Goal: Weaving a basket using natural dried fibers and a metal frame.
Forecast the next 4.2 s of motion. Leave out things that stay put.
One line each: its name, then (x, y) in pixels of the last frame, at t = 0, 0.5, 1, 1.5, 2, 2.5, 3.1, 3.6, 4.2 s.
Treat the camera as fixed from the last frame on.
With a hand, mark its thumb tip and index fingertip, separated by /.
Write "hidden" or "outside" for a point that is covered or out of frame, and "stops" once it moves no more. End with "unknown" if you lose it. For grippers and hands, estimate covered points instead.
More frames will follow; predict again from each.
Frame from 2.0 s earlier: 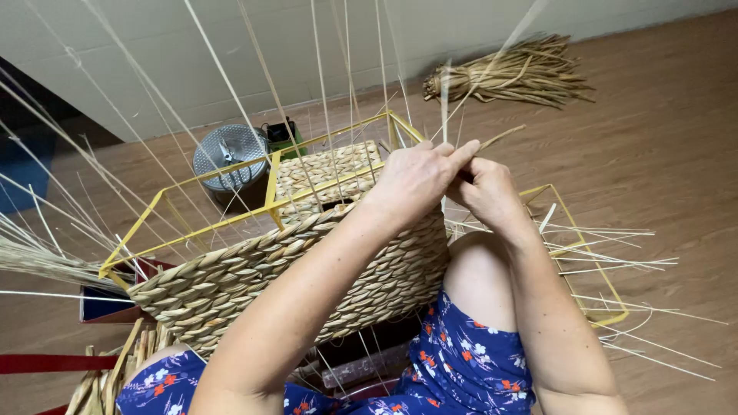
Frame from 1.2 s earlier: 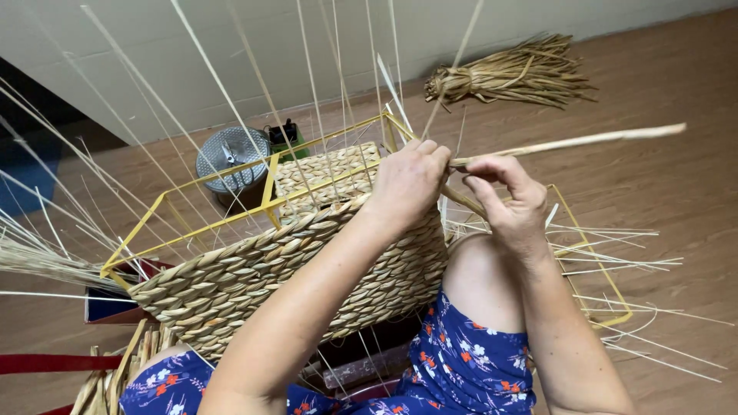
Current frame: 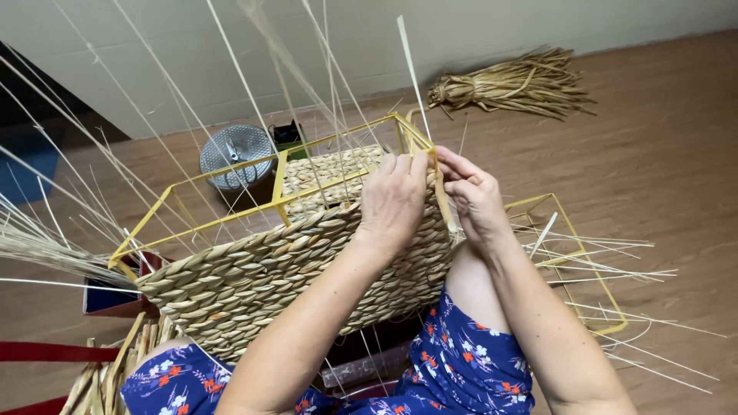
tan dried fiber strand: (444, 205) (480, 232) (573, 197) (588, 192) (359, 218) (471, 85) (500, 101) (457, 92) (406, 81)
pale greenish dried fiber strand: (413, 121) (412, 144) (422, 167) (432, 198) (405, 297) (416, 291) (419, 289) (317, 263) hidden
left hand: (417, 176)/(421, 163) (436, 168)/(422, 163) (441, 203)/(417, 182) (428, 238)/(433, 211) (391, 299)/(404, 296) (439, 175)/(437, 165) (416, 223)/(400, 184) (379, 185)/(391, 199) (416, 184)/(414, 176)
right hand: (449, 186)/(439, 152) (455, 186)/(440, 153) (445, 183)/(448, 164) (446, 184)/(451, 168) (450, 177)/(443, 159) (453, 165)/(449, 157) (437, 165)/(433, 157) (423, 184)/(418, 166) (432, 167)/(426, 161)

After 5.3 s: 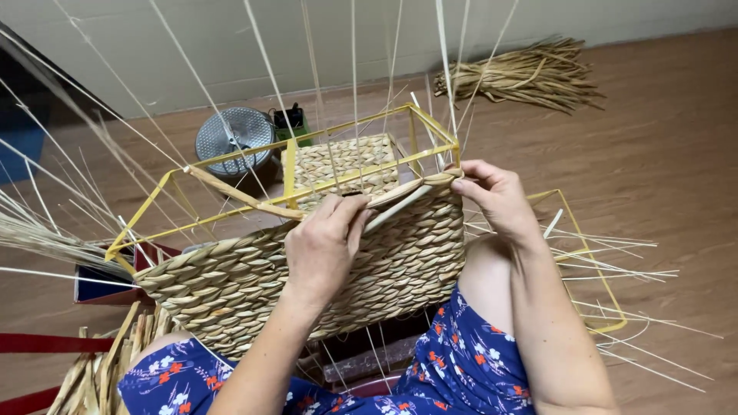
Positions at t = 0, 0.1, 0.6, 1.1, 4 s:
tan dried fiber strand: (277, 211) (277, 212) (272, 208) (278, 210) (406, 230)
pale greenish dried fiber strand: (395, 209) (395, 211) (343, 211) (376, 151) hidden
left hand: (367, 213)/(364, 201) (366, 216)/(363, 204) (375, 228)/(392, 187) (393, 206)/(386, 192) (138, 324)/(136, 317)
right hand: (457, 184)/(451, 168) (456, 187)/(447, 178) (482, 169)/(476, 161) (414, 184)/(407, 173) unknown

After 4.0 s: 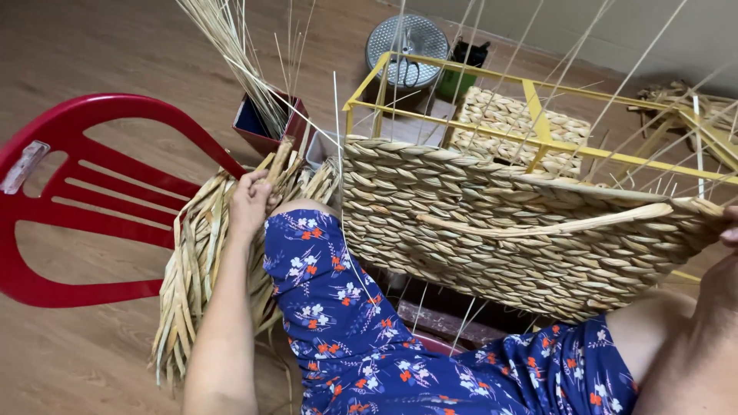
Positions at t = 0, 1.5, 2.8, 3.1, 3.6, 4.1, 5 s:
woven basket on yellow metal frame: hidden (518, 199) (503, 199) (498, 200) (506, 204) (499, 195) (505, 202)
tan dried fiber strand: (548, 228) (428, 225) (435, 233) (431, 234) hidden hidden (511, 241)
pale greenish dried fiber strand: hidden (621, 189) hidden hidden hidden (517, 168) hidden
long dried fiber strand: (274, 171) (396, 198) (436, 215) (428, 216) (420, 213) (415, 209) (412, 247)
left hand: (268, 185)/(267, 178) (630, 236)/(660, 200) (633, 198)/(641, 189) (627, 209)/(641, 188) (636, 200)/(635, 188) (586, 203)/(594, 186) (646, 193)/(647, 183)

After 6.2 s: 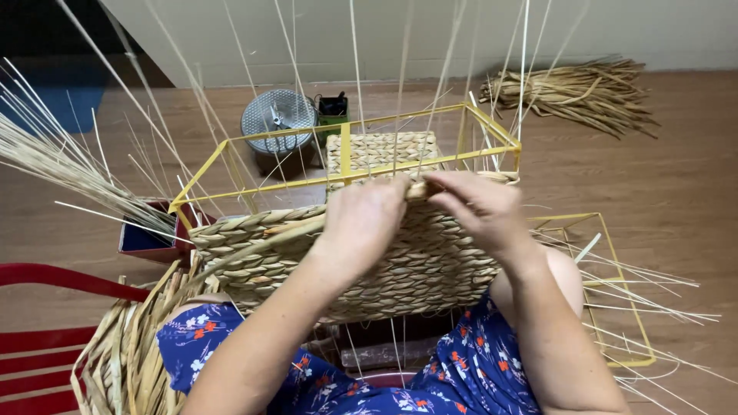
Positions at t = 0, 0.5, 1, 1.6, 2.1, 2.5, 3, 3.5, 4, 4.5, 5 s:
tan dried fiber strand: hidden hidden (405, 208) (388, 225) (311, 251) (343, 175) (384, 153) (372, 193) hidden hidden hidden
pale greenish dried fiber strand: hidden hidden (397, 229) (399, 230) hidden hidden hidden hidden (367, 195) (315, 208) (334, 208)
long dried fiber strand: (271, 242) (282, 182) (258, 267) (268, 259) (265, 254) (266, 253) (266, 273) (267, 280) (269, 279) (281, 259) (258, 239)
left hand: (398, 198)/(402, 182) (413, 195)/(414, 170) (397, 164)/(412, 156) (364, 213)/(351, 202) (394, 215)/(384, 205) (400, 210)/(385, 200) (403, 176)/(411, 164) (366, 206)/(357, 184) (350, 206)/(348, 194) (378, 214)/(385, 188) (365, 205)/(368, 194)
right hand: (446, 186)/(441, 170) (437, 179)/(436, 167) (440, 172)/(435, 163) (430, 174)/(430, 168) (435, 187)/(431, 171) (413, 184)/(411, 171) (423, 181)/(420, 167) (403, 195)/(391, 181) (406, 180)/(406, 172) (414, 180)/(413, 170) (386, 213)/(374, 188)

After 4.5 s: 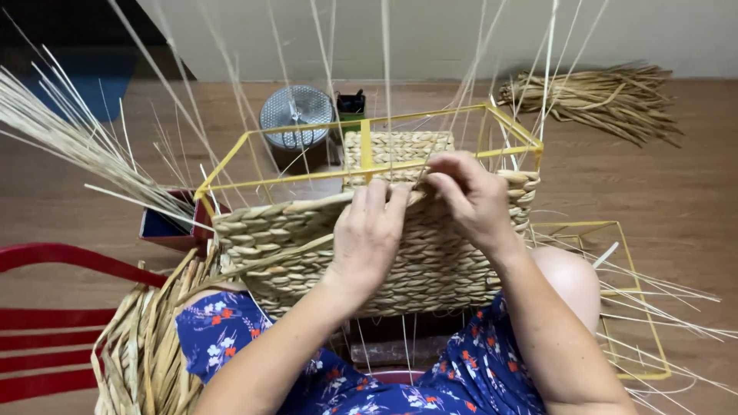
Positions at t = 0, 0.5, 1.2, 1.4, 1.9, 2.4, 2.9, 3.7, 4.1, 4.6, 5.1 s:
pale greenish dried fiber strand: (329, 202) (347, 202) (375, 202) (383, 207) (377, 244) (370, 239) (370, 248) (340, 182) (356, 150) (391, 168) (382, 167)
long dried fiber strand: (294, 251) (273, 230) (294, 178) (188, 141) (193, 220) (201, 240) (273, 274) (230, 253) (269, 291) (268, 282) (265, 275)
left hand: (391, 209)/(400, 183) (379, 199)/(383, 189) (370, 214)/(360, 187) (368, 192)/(375, 157) (385, 182)/(383, 200) (325, 216)/(356, 212) (374, 205)/(360, 201) (333, 206)/(319, 173) (363, 237)/(358, 229) (376, 184)/(377, 175) (372, 178)/(366, 180)
right hand: (429, 176)/(428, 167) (399, 208)/(388, 183) (399, 189)/(395, 177) (406, 181)/(400, 165) (412, 177)/(408, 161) (395, 177)/(396, 168) (393, 189)/(389, 181) (373, 193)/(372, 179) (385, 186)/(387, 174) (397, 203)/(385, 179) (401, 188)/(398, 163)

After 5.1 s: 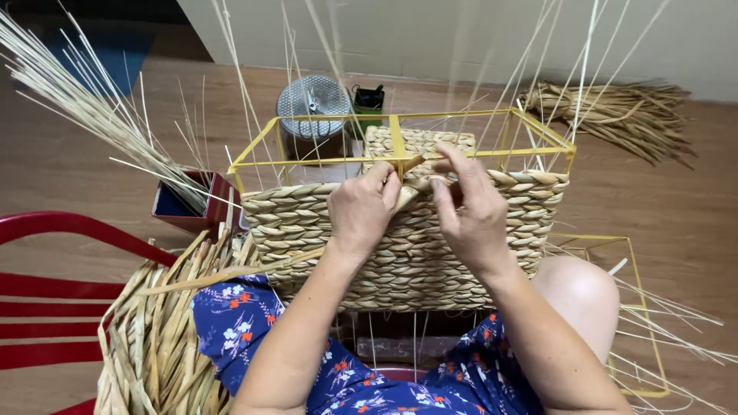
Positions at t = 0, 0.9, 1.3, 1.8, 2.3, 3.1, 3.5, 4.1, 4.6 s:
long dried fiber strand: (288, 261) (285, 265) (285, 265) (285, 265) (285, 265) (285, 265) (285, 265) (200, 217) (207, 93)
left hand: (398, 173)/(392, 175) (369, 178)/(371, 187) (345, 219)/(343, 215) (297, 248)/(289, 235) (306, 254)/(301, 243) (350, 192)/(341, 176) (356, 209)/(337, 185) (346, 211)/(342, 189) (386, 164)/(396, 152)
right hand: (430, 185)/(430, 160) (449, 187)/(440, 171) (428, 199)/(418, 175) (428, 194)/(418, 177) (431, 193)/(419, 176) (433, 189)/(423, 172) (432, 191)/(422, 175) (387, 202)/(381, 173) (402, 173)/(400, 159)

